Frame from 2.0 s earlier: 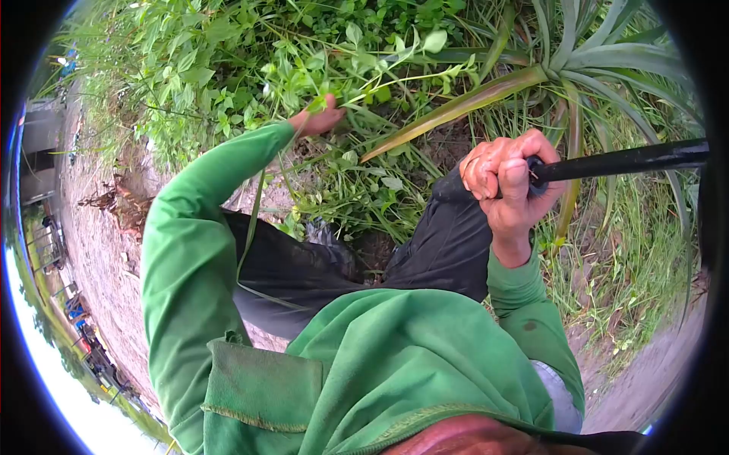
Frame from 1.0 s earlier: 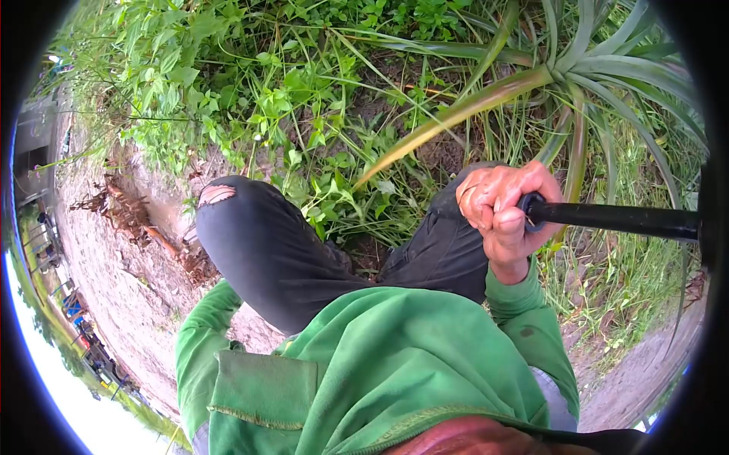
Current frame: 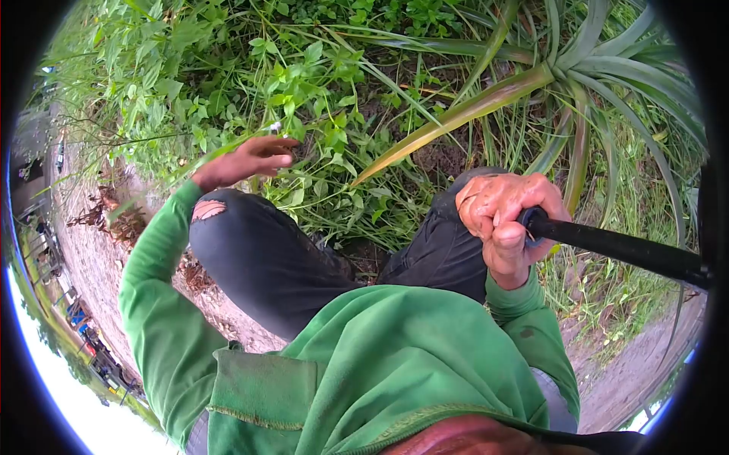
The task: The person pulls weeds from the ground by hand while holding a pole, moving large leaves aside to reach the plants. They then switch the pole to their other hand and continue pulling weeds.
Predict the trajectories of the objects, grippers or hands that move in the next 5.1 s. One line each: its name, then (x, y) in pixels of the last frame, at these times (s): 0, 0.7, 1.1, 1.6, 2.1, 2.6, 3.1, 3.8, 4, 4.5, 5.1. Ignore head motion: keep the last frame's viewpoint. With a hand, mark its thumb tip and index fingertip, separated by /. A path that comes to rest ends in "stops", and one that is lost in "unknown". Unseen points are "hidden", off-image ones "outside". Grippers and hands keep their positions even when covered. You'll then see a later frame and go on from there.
black pole: (615, 246) (619, 227) (620, 238) (619, 261) (609, 287) (610, 275) (608, 255) (602, 257) (601, 270) (591, 286) (571, 290)
bunch of weeds with long grass blades: (305, 82) (361, 65) (342, 60) (310, 71) (278, 94) (275, 110) (273, 117) (228, 187) (228, 195) hidden hidden
left hand: (287, 157)/(292, 142) (374, 90)/(379, 77) (365, 58)/(360, 51) (338, 78)/(338, 73) (338, 102)/(325, 86) (328, 106)/(315, 105) (330, 109)/(319, 111) (262, 209)/(254, 208) (266, 222)/(259, 219) (251, 232)/(247, 227) (215, 171)/(209, 171)
right hand: (480, 237)/(512, 207) (486, 227)/(521, 194) (487, 236)/(527, 200) (484, 254)/(521, 224) (478, 269)/(521, 231) (483, 257)/(519, 238) (486, 247)/(525, 208) (490, 256)/(511, 227) (491, 265)/(509, 235) (487, 279)/(497, 244) (470, 287)/(470, 242)

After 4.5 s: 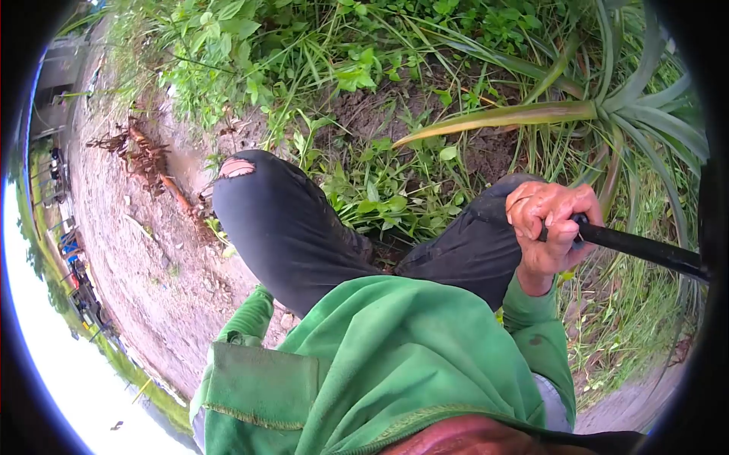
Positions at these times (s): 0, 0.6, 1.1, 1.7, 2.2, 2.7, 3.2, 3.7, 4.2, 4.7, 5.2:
black pole: (638, 247) (632, 233) (627, 208) (634, 238) (640, 257) (640, 261) (641, 248) (642, 242) (640, 248) (642, 254) (645, 270)
long grass stalk: hidden (244, 107) (244, 107) (244, 107) (244, 107) (244, 107) (244, 107) (282, 88) (329, 92) (314, 86) (300, 87)
left hand: (286, 188)/(282, 183) (262, 121)/(256, 120) (279, 116)/(267, 110) (272, 124)/(266, 102) (253, 102)/(278, 83) (251, 96)/(288, 78) (281, 89)/(307, 61) (323, 52)/(314, 53) (340, 46)/(340, 50) (328, 44)/(329, 44) (309, 42)/(314, 49)
right hand: (563, 233)/(567, 210) (561, 225)/(549, 203) (548, 208)/(534, 189) (558, 232)/(539, 208) (568, 246)/(548, 218) (569, 245)/(552, 217) (566, 232)/(549, 209) (561, 228)/(548, 205) (559, 234)/(546, 211) (559, 243)/(548, 216) (569, 253)/(555, 227)

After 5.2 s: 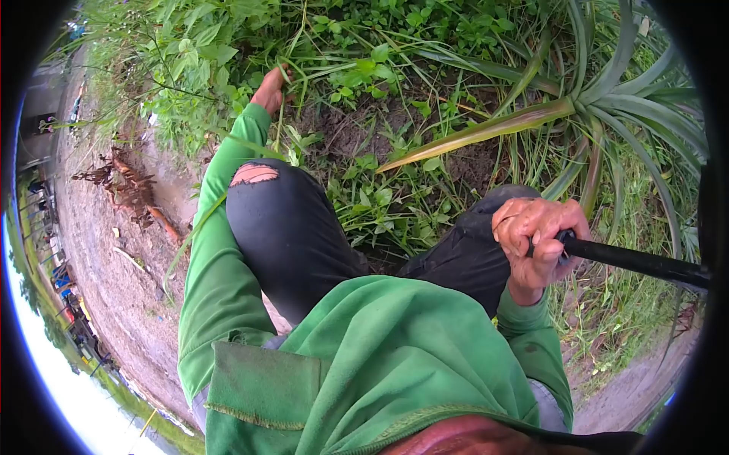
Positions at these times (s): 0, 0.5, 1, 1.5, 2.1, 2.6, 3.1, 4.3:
black pole: (633, 262) (638, 274) (628, 280) (626, 283) (622, 280) (568, 245) (473, 162) (464, 185)
long grass stalk: (281, 111) (272, 119) (265, 158) (263, 299) (269, 312) hidden hidden hidden
left hand: (286, 64)/(292, 70) (271, 80)/(276, 82) (263, 161)/(263, 174) (272, 311)/(268, 310) (233, 238)/(220, 231) (253, 111)/(232, 108) (256, 109)/(235, 100) (243, 107)/(236, 107)
right hand: (560, 257)/(544, 233) (567, 266)/(552, 244) (540, 283)/(543, 258) (540, 293)/(540, 265) (539, 284)/(527, 253) (478, 247)/(461, 212) (395, 221)/(401, 189) (381, 228)/(396, 196)

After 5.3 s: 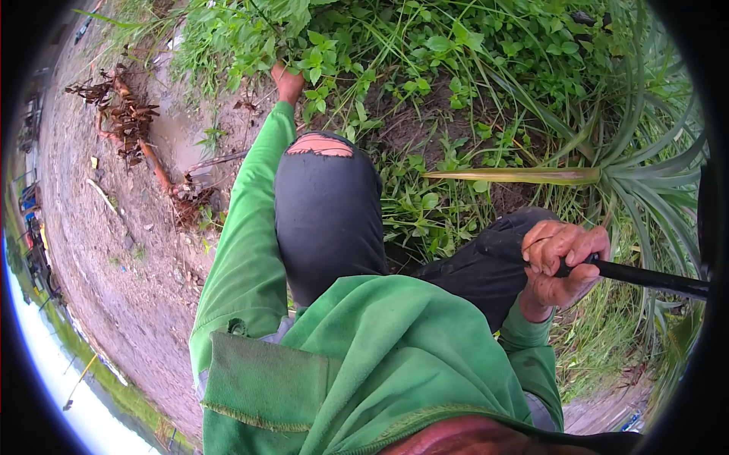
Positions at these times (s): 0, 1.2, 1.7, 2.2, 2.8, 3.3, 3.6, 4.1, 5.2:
tall dark-stemmed weed: (262, 20) (221, 45) (217, 50) (218, 51) (226, 48) (235, 42) (247, 27) (259, 26) (263, 21)
left hand: (305, 60)/(298, 58) (297, 60)/(288, 54) (293, 60)/(285, 52) (298, 62)/(286, 56) (297, 66)/(289, 61) (299, 62)/(286, 57) (303, 63)/(295, 58) (303, 57)/(298, 52) (287, 65)/(293, 61)

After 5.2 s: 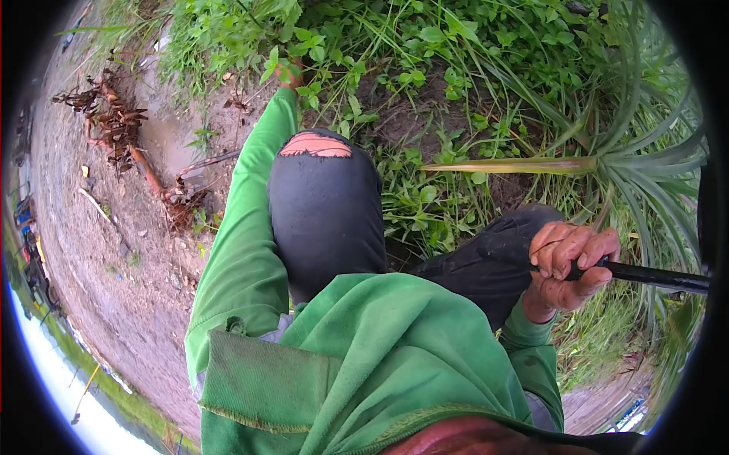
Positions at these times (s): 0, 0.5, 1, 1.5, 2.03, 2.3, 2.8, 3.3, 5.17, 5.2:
black pole: (653, 276) (651, 301) (652, 301) (653, 298) (652, 303) (652, 307) (653, 308) (655, 299) (655, 287) (655, 286)
tall dark-stemmed weed: (251, 17) (253, 20) (231, 26) (243, 21) (245, 18) (243, 17) (239, 19) (233, 24) (227, 31) (227, 31)
left hand: (276, 61)/(283, 57) (278, 60)/(281, 61) (275, 60)/(282, 60) (274, 60)/(282, 59) (272, 59)/(281, 56) (272, 61)/(279, 52) (293, 63)/(286, 63) (294, 60)/(294, 63) (290, 66)/(287, 69) (289, 66)/(287, 70)
right hand: (608, 287)/(588, 258) (610, 306)/(591, 278) (612, 306)/(593, 277) (613, 304)/(593, 278) (613, 311)/(596, 280) (612, 315)/(594, 285) (610, 318)/(594, 284) (614, 308)/(594, 283) (616, 309)/(601, 269) (616, 309)/(602, 269)

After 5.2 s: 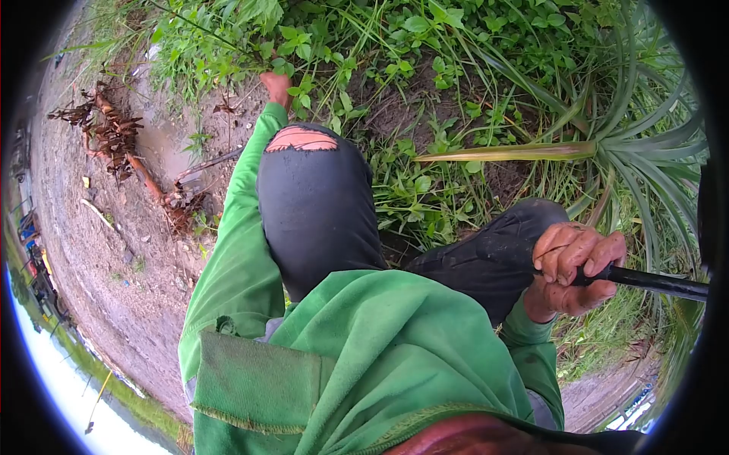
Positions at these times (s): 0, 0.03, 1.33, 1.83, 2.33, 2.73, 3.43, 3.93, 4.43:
black pole: (654, 283) (654, 283) (644, 320) (646, 319) (644, 332) (646, 329) (647, 326) (649, 328) (652, 329)
tall dark-stemmed weed: (214, 35) (214, 35) (187, 67) (186, 75) (184, 78) (182, 79) (173, 94) (169, 123) (169, 116)
left hand: (279, 65)/(277, 68) (279, 65)/(277, 69) (257, 73)/(258, 70) (250, 82)/(260, 92) (250, 83)/(262, 96) (251, 84)/(263, 94) (247, 88)/(257, 98) (244, 119)/(253, 130) (236, 117)/(243, 126)
right hand: (612, 307)/(596, 262) (612, 307)/(596, 262) (598, 338)/(587, 292) (599, 339)/(587, 293) (601, 343)/(590, 299) (601, 342)/(590, 300) (602, 340)/(591, 298) (604, 341)/(593, 300) (611, 338)/(599, 303)

